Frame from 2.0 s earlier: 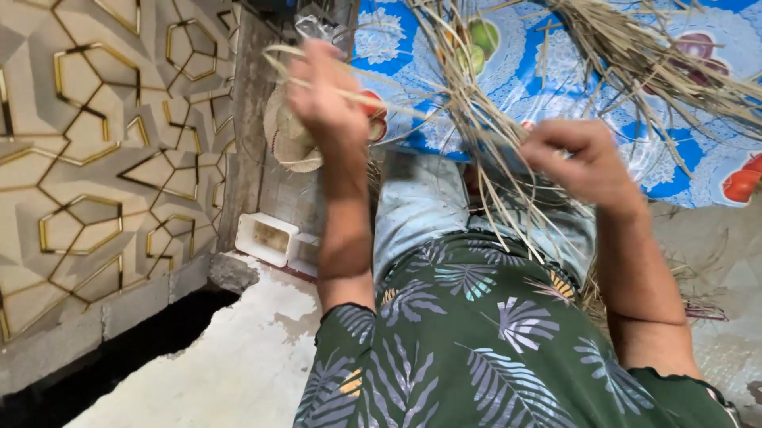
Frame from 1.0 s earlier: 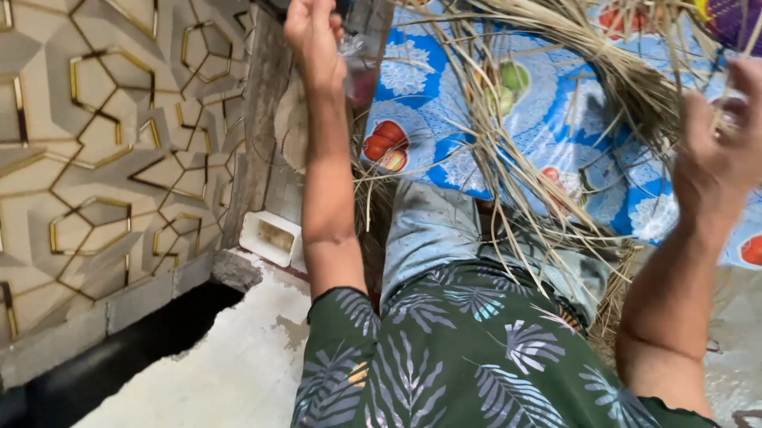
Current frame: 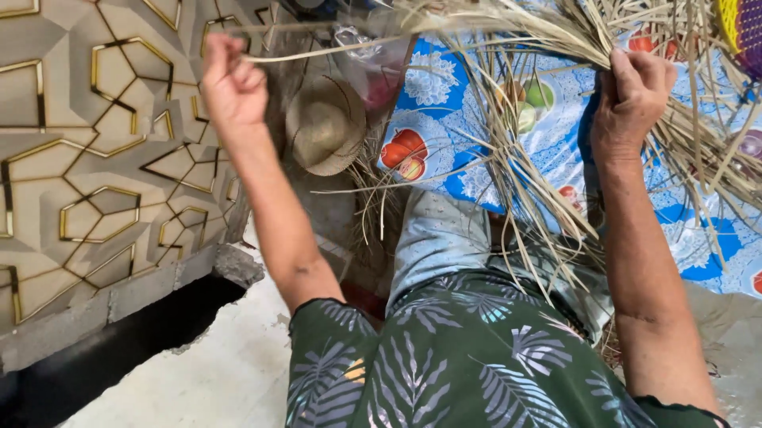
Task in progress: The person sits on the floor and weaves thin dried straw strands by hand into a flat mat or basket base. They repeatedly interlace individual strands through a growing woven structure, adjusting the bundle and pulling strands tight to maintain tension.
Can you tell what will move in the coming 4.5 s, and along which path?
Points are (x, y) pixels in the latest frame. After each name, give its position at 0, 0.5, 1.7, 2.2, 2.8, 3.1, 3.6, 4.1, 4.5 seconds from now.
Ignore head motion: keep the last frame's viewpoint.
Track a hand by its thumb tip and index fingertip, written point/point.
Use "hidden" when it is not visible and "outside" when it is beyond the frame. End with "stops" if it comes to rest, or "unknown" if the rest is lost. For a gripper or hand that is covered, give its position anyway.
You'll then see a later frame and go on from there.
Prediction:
dried straw strand: (339, 49) (277, 148) (369, 128) (564, 184) (615, 186) (576, 198) (542, 203) (566, 215) (516, 211)
left hand: (214, 40)/(221, 40) (67, 238)/(67, 236) (279, 112)/(298, 121) (532, 188)/(538, 186) (440, 145)/(442, 143) (499, 184)/(494, 191) (491, 172)/(497, 169) (297, 123)/(305, 126) (493, 263)/(525, 229)
right hand: (606, 61)/(614, 44) (606, 60)/(609, 49) (611, 59)/(621, 46) (542, 191)/(545, 178) outside (674, 220)/(661, 218) (580, 232)/(587, 252) (743, 284)/(737, 295) (564, 291)/(562, 293)

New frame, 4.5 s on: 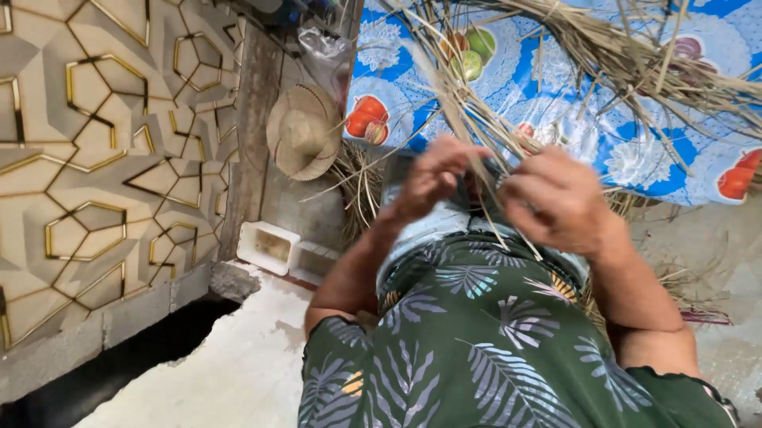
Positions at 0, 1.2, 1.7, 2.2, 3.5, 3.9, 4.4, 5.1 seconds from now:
dried straw strand: (458, 119) (454, 119) (416, 122) (473, 138) hidden hidden hidden hidden
dried straw strand: hidden hidden hidden hidden hidden (629, 81) (462, 156) (401, 129)
right hand: (514, 184)/(514, 189) (642, 232)/(630, 228) (501, 164)/(498, 141) (477, 174)/(487, 178) (638, 9)/(636, 9) (605, 103)/(605, 86) (467, 162)/(453, 158) (519, 131)/(508, 142)

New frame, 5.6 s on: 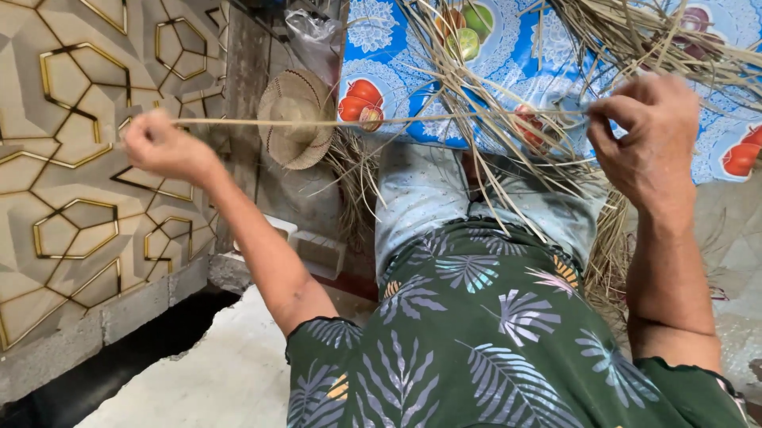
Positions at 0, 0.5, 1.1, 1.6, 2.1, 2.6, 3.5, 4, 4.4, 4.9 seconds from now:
partly woven straw piece: (450, 74) (450, 74) (450, 74) (450, 74) (450, 74) (455, 79) (454, 92) (449, 88) (450, 83) (451, 79)
dried straw strand: (381, 121) (481, 134) (467, 121) (436, 126) (463, 75) (444, 70) (447, 84) (433, 74) (384, 34) (416, 30)
left hand: (164, 107)/(136, 118) (430, 119)/(435, 126) (454, 126)/(467, 108) (392, 46)/(393, 65) (379, 29)/(325, 5) (455, 89)/(452, 85) (442, 88)/(440, 86) (445, 84)/(444, 86) (440, 79)/(441, 93) (447, 73)/(444, 73)
right hand: (591, 107)/(588, 109) (531, 137)/(524, 135) (469, 141)/(470, 139) (490, 218)/(482, 213) (515, 138)/(510, 132) (445, 81)/(456, 76) (467, 109)/(479, 100) (445, 92)/(446, 87) (448, 71)/(460, 78) (446, 70)/(454, 74)

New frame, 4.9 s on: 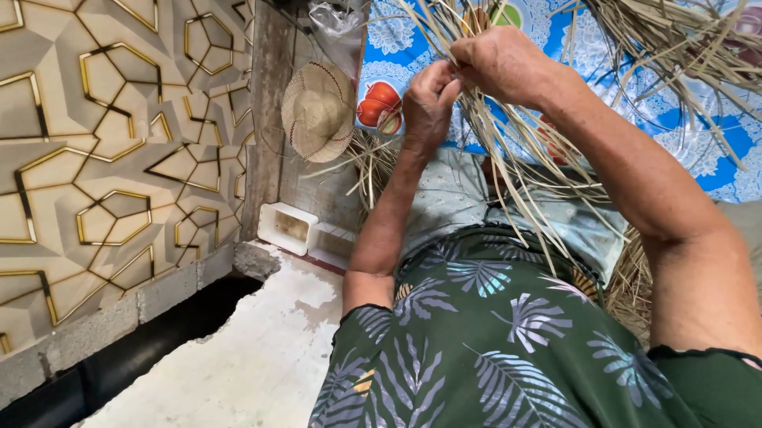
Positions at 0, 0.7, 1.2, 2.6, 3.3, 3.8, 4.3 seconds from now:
partly woven straw piece: (468, 77) (472, 82) (468, 83) (475, 106) (461, 131) (491, 99) (481, 91)
dried straw strand: (429, 30) (480, 55) (391, 34) hidden hidden hidden hidden
left hand: (460, 76)/(458, 74) (462, 84)/(464, 79) (463, 85)/(458, 91) (455, 96)/(451, 96) (454, 44)/(454, 29) (402, 21)/(399, 24) (447, 80)/(456, 77)
right hand: (461, 71)/(468, 76) (472, 91)/(465, 93) (450, 45)/(454, 61) (456, 133)/(463, 119) (488, 162)/(493, 131) (497, 113)/(501, 117) (490, 115)/(503, 111)

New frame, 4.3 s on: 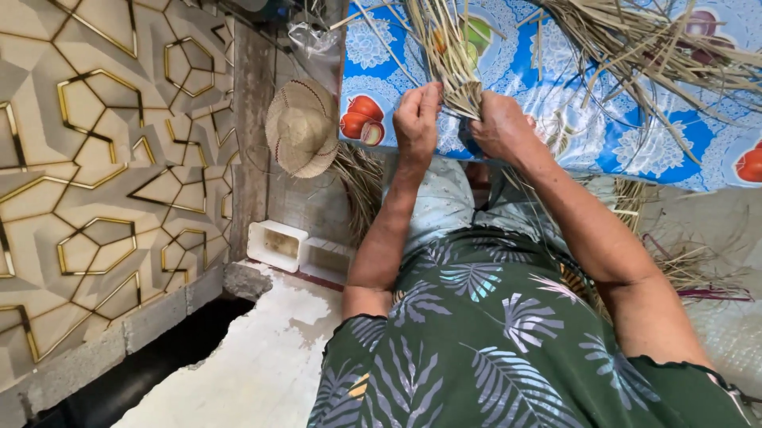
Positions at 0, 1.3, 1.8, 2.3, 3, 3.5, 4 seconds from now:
partly woven straw piece: (462, 97) (483, 85) stops
dried straw strand: hidden hidden hidden (653, 30) (460, 134) (411, 120) (421, 103)
left hand: (429, 88)/(437, 86) (468, 78)/(442, 64) (386, 109)/(385, 107) (429, 125)/(432, 118) (447, 121)/(448, 105) (359, 36)/(363, 60) (300, 23)/(279, 28)
right hand: (472, 120)/(484, 116) (606, 102)/(606, 102) unknown

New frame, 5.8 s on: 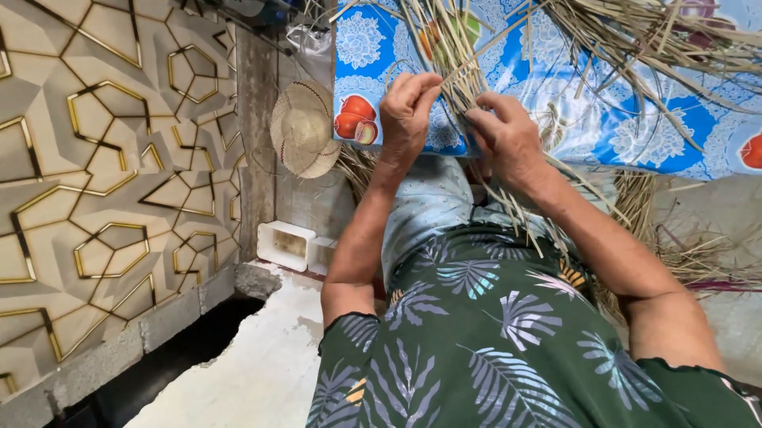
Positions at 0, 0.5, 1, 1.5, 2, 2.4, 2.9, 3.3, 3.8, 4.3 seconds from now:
partly woven straw piece: (464, 89) (451, 99) (448, 96) (444, 93) (439, 83) (437, 80) (436, 81) (432, 80) (440, 80) (437, 85)
dried straw strand: (482, 50) (477, 49) (481, 62) (486, 30) (423, 67) (417, 59) (418, 56) (417, 61) (477, 38) (475, 40)
left hand: (439, 85)/(440, 80) (430, 86)/(432, 82) (432, 94)/(431, 87) (427, 84)/(426, 86) (423, 74)/(418, 87) (424, 70)/(415, 85) (419, 72)/(419, 77) (422, 71)/(422, 77) stops
right hand: (473, 125)/(472, 112) (465, 134)/(459, 119) (458, 129)/(454, 122) (446, 78)/(440, 77) (423, 70)/(425, 74) (420, 66)/(422, 68) (421, 62)/(432, 73) (425, 89)/(427, 90) (441, 86)/(445, 95) (441, 89)/(436, 98)

